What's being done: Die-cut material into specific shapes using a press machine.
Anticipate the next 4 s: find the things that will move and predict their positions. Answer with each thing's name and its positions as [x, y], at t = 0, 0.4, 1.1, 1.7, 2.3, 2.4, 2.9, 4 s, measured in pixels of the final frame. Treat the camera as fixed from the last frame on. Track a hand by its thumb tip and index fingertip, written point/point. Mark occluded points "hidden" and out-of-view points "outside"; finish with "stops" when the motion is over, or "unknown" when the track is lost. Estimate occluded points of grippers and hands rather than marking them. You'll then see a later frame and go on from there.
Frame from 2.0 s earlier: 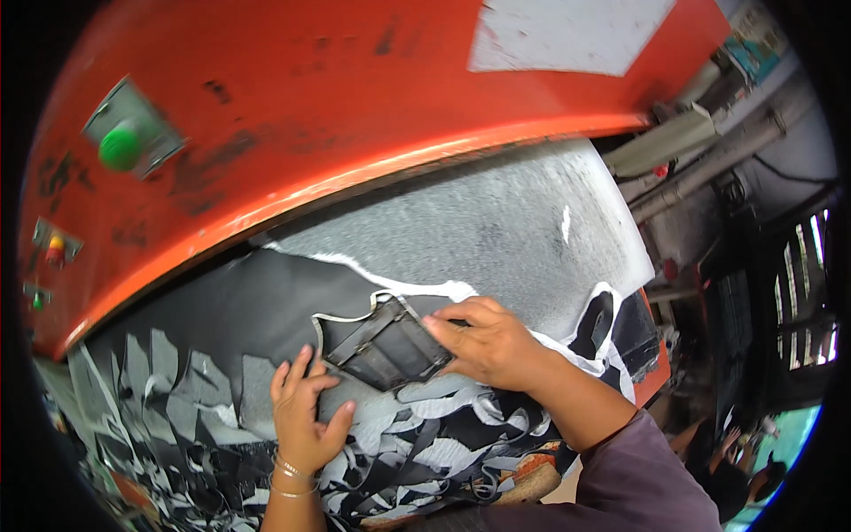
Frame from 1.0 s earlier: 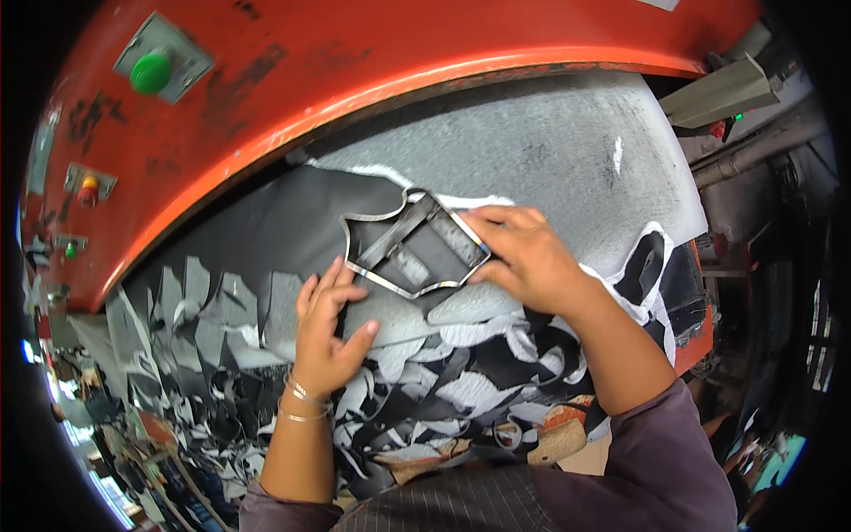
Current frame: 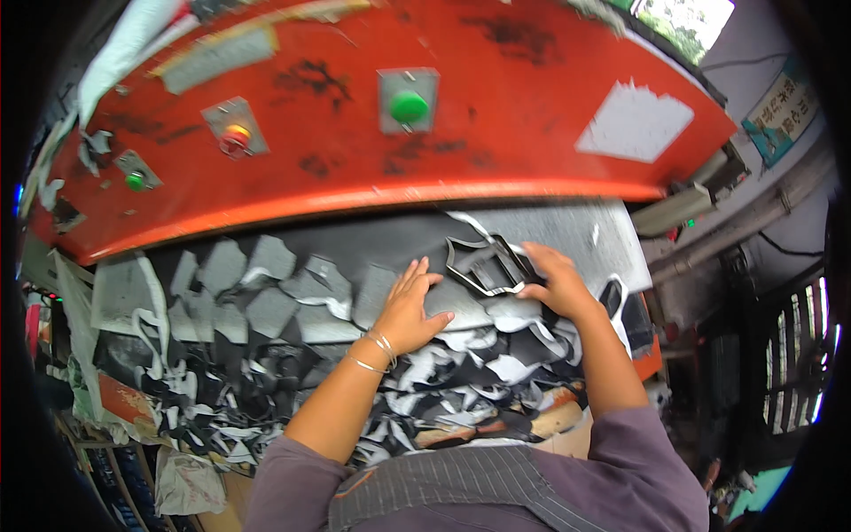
metal cutting die: [491, 266] hidden hidden [490, 271] [529, 266] [517, 296] [427, 244] [424, 245]
black leather sheet: [359, 246] [335, 232] stops
sliding tray with grey cutting board: [392, 273] [392, 273] [337, 335] [387, 292] [395, 264] stops
cut leather piece with white backing: hidden hidden hidden hidden [491, 273] [478, 274] hidden [512, 389]
left hand: [441, 310]/[431, 278] [161, 264]/[168, 264] [349, 457]/[340, 450] [361, 450]/[348, 446] [438, 322]/[429, 278] [468, 326]/[453, 272] [488, 320]/[483, 312] [414, 306]/[379, 265]
right hand: [523, 292]/[529, 247] [441, 290]/[464, 248] [431, 469]/[441, 439] [457, 409]/[462, 374] [518, 301]/[538, 251] [513, 332]/[519, 283] [409, 242]/[434, 226] [427, 232]/[417, 208]

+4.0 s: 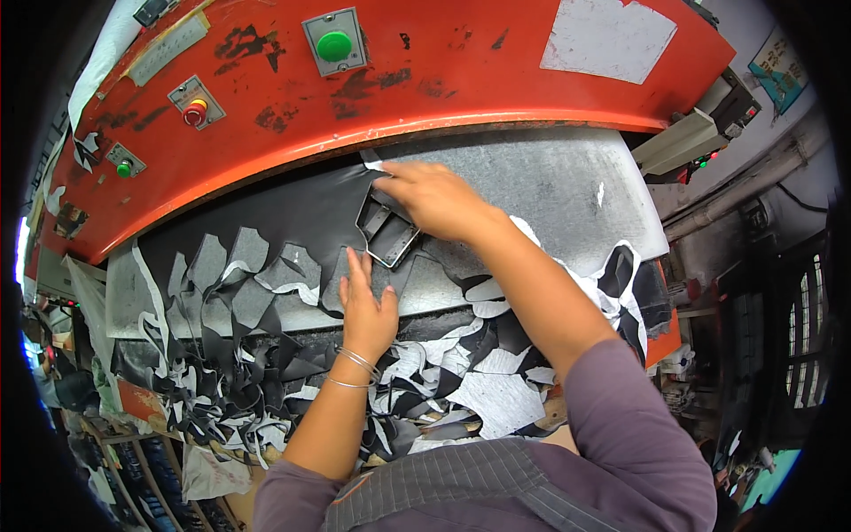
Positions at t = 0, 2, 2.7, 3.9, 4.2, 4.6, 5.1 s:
metal cutting die: [390, 223] [394, 215] [353, 257] [353, 257] [376, 240] [449, 281] [506, 215]
sliding tray with grey cutting board: [386, 239] [386, 239] [386, 239] [361, 258] [353, 241] stops
cut leather piece with white backing: hidden hidden hidden hidden hidden [413, 267] [453, 323]
left hand: [386, 292]/[344, 250] [387, 285]/[344, 244] [127, 262]/[137, 254] [327, 439]/[329, 432] [360, 280]/[345, 240] [424, 290]/[417, 257] [432, 336]/[435, 330]
right hand: [392, 208]/[379, 183] [435, 210]/[422, 180] [363, 210]/[386, 154] [402, 401]/[388, 365] [402, 267]/[383, 219] [445, 330]/[441, 284] [490, 231]/[520, 209]

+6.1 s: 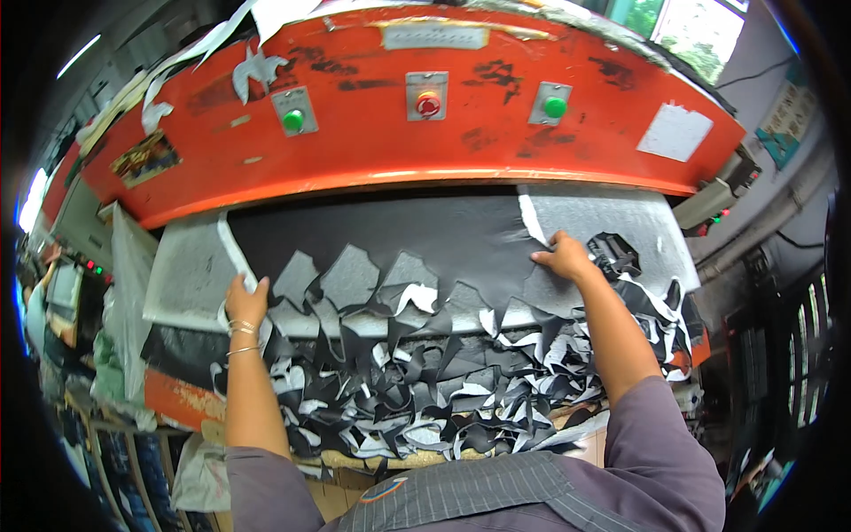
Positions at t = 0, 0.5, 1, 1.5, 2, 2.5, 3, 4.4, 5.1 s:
metal cutting die: [613, 255] [604, 256] [595, 256] [513, 261] [511, 247] [506, 258] [517, 243] [515, 246] [523, 260]
black leather sheet: [392, 233] [427, 229] [454, 220] stops
left hand: [261, 281]/[243, 272] [279, 302]/[267, 289] [510, 288]/[504, 258] [518, 323]/[517, 306] [527, 321]/[514, 292] [523, 321]/[509, 295] [528, 322]/[510, 296] [529, 324]/[513, 297] [326, 289]/[324, 312]
right hand: [533, 259]/[554, 244] [580, 222]/[585, 215] [616, 242]/[615, 237] [519, 232]/[506, 232] [541, 229]/[533, 205] [500, 241]/[495, 238] [540, 248]/[546, 238] [545, 267]/[551, 236] [603, 263]/[613, 267]

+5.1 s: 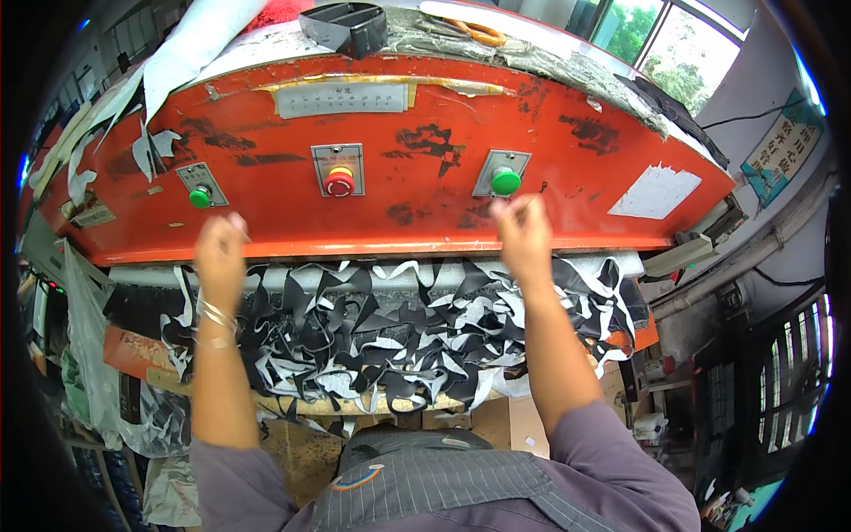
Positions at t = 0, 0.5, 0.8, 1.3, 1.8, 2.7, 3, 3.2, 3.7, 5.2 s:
metal cutting die: [433, 225] [433, 230] [433, 234] [461, 209] [472, 194] [403, 213] [382, 208] [390, 204] [390, 204] hidden
black leather sheet: [366, 279] [366, 279] [366, 279] [366, 279] [366, 279] [366, 279] [317, 203] [322, 201] [311, 210] [304, 214]
sliding tray with grey cutting board: [379, 277] [381, 286] [371, 264] [380, 234] stops
cut leather piece with white backing: hidden hidden hidden [435, 223] [442, 223] [465, 380] stops
left hand: [237, 218]/[236, 243] [399, 392]/[383, 395] [399, 410]/[382, 400] [408, 245]/[400, 232] [443, 231]/[416, 211] [389, 258]/[380, 241] [384, 253]/[372, 239] [353, 229]/[344, 213] [354, 224]/[351, 219] [213, 150]/[215, 165]
right hand: [493, 206]/[507, 213] [432, 402]/[431, 390] [424, 388]/[425, 362] [457, 214]/[454, 211] [470, 221]/[474, 207] [425, 233]/[414, 218] [406, 226]/[392, 197] [422, 218]/[415, 187] [421, 211]/[413, 185] [487, 136]/[499, 139]

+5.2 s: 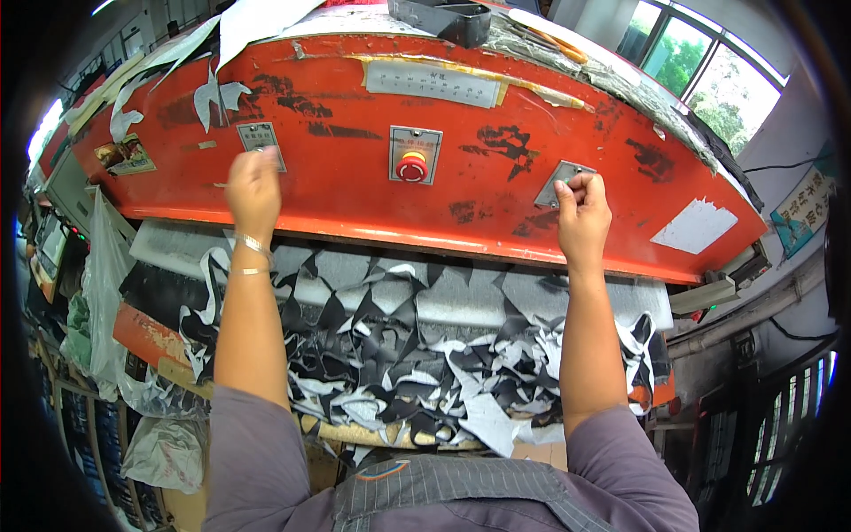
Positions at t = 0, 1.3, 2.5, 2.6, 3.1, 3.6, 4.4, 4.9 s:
metal cutting die: hidden [444, 227] [435, 236] [404, 223] [383, 215] [383, 215] [374, 211] hidden
left hand: [271, 148]/[270, 163] [407, 251]/[401, 241] [416, 383]/[421, 353] [402, 337]/[405, 302] [353, 228]/[346, 210] [355, 226]/[348, 219] [316, 173]/[313, 176] [289, 285]/[273, 298]
right hand: [561, 184]/[572, 188] [463, 243]/[430, 214] [453, 270]/[441, 245] [423, 250]/[414, 228] [419, 236]/[417, 198] [423, 233]/[420, 204] [569, 142]/[587, 135] [448, 284]/[458, 260]

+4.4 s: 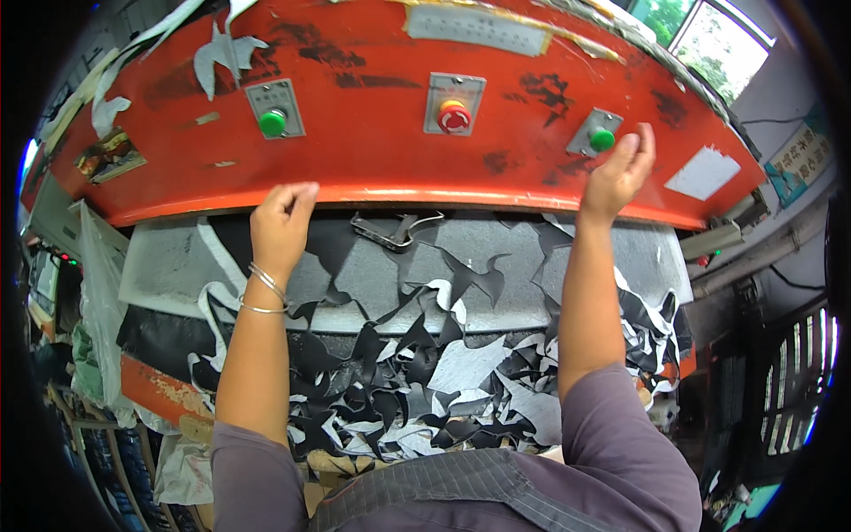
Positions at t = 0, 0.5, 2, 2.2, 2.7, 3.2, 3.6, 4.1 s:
metal cutting die: [396, 227] hidden [408, 277] [412, 269] [313, 234] [324, 219] [314, 218] [312, 211]
cut leather piece with white backing: hidden hidden [398, 272] [408, 291] hidden hidden hidden hidden
left hand: [313, 190]/[309, 192] [316, 350]/[298, 365] [391, 297]/[399, 254] [410, 298]/[403, 292] [413, 332]/[422, 319] [315, 318]/[317, 292] [294, 249]/[288, 218] [285, 246]/[275, 209]
right hand: [629, 137]/[643, 126] [507, 316]/[514, 284] [404, 301]/[417, 275] [411, 288]/[427, 266] [292, 221]/[333, 212] [328, 269]/[371, 214] [322, 273]/[363, 225] [319, 271]/[366, 210]

